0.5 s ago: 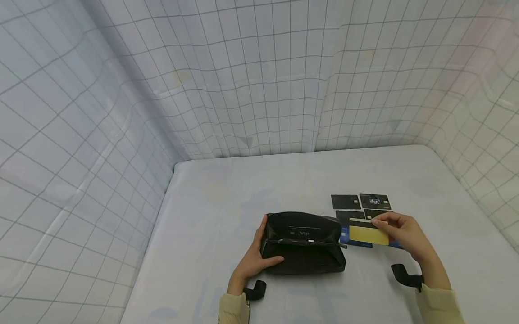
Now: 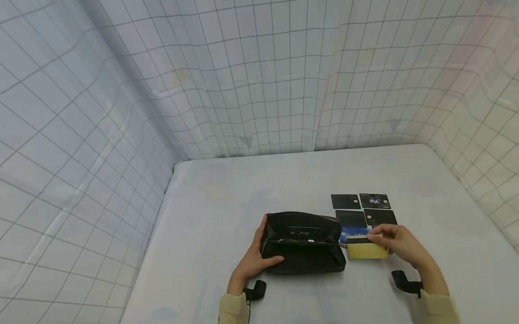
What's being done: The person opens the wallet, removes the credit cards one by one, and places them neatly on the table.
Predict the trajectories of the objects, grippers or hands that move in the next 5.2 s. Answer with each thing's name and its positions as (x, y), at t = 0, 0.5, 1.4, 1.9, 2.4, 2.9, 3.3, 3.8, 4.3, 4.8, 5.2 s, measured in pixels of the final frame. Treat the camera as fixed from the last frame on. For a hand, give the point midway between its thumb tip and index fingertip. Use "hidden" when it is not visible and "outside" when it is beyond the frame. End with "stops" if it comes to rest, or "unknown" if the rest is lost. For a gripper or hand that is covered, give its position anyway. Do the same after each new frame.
yellow card with black stripe: (367, 248) (364, 256) (363, 259) (363, 259) (364, 259) (362, 260) (362, 260) hidden hidden hidden hidden
right hand: (360, 236) (357, 245) (361, 250) (363, 250) (362, 249) (361, 242) (332, 214) (293, 226) stops

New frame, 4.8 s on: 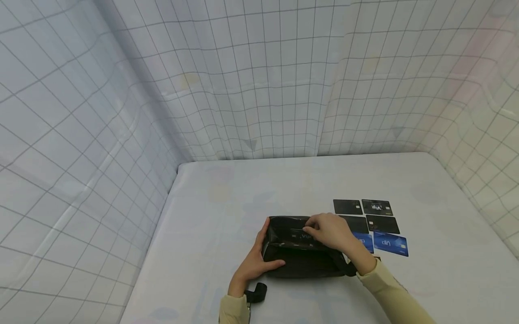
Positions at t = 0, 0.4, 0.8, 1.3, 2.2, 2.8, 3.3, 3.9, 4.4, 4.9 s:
black VIP card: (306, 237) (306, 237) (306, 237) (308, 237) (307, 236) (307, 237) (307, 237) (307, 235) (307, 229) (306, 226)
right hand: (296, 229) (297, 230) (299, 233) (303, 235) (303, 232) (304, 236) (305, 236) (304, 234) (305, 229) (303, 223)

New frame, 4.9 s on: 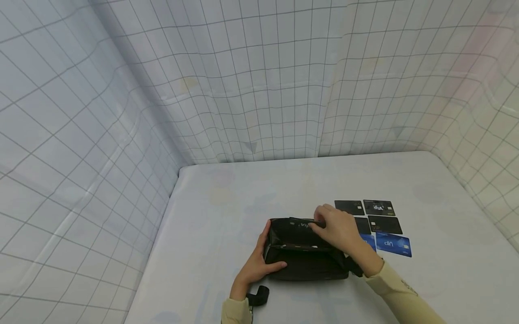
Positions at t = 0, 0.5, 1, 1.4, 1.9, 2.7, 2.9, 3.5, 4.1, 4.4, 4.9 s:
black VIP card: (307, 228) (308, 226) (309, 223) (310, 221) (312, 218) (317, 217) (319, 216) (339, 212) (368, 220) (382, 229) (392, 244)
right hand: (304, 225) (306, 223) (306, 219) (305, 217) (308, 213) (314, 212) (317, 211) (339, 207) (368, 213) (382, 221) (392, 233)

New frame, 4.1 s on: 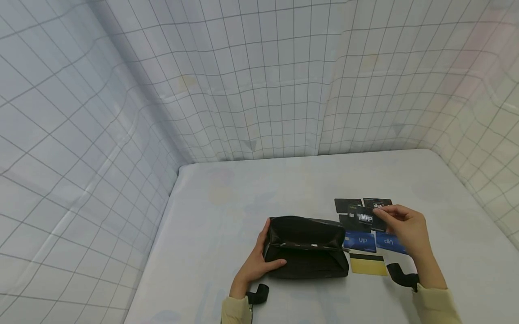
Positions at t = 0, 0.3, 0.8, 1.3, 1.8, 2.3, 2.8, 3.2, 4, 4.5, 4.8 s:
black VIP card: (367, 219) (382, 227) (392, 243) (403, 254) (405, 264) stops
right hand: (368, 212) (382, 219) (392, 231) (401, 245) (402, 254) (402, 255) (404, 258) stops

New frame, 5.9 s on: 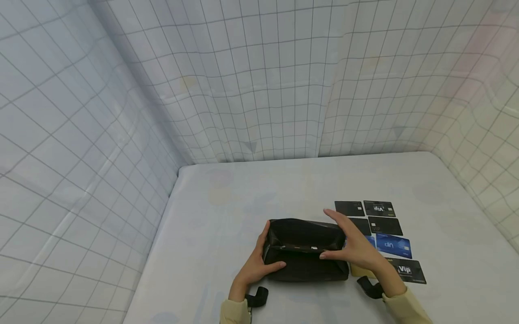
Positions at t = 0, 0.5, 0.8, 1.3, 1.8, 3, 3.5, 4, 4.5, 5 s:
brown zip wallet with black lining: (306, 250) (306, 249) (305, 246) (305, 241) (306, 241) (306, 240) (307, 238) (306, 238) (297, 229) (294, 232)
left hand: (268, 242) (267, 240) (266, 240) (266, 241) (267, 240) (267, 237) (267, 239) (266, 238) (259, 232) (256, 236)
right hand: (315, 232) (308, 234) (308, 232) (307, 230) (323, 240) (320, 239) (325, 243) (326, 240) (319, 232) (316, 236)

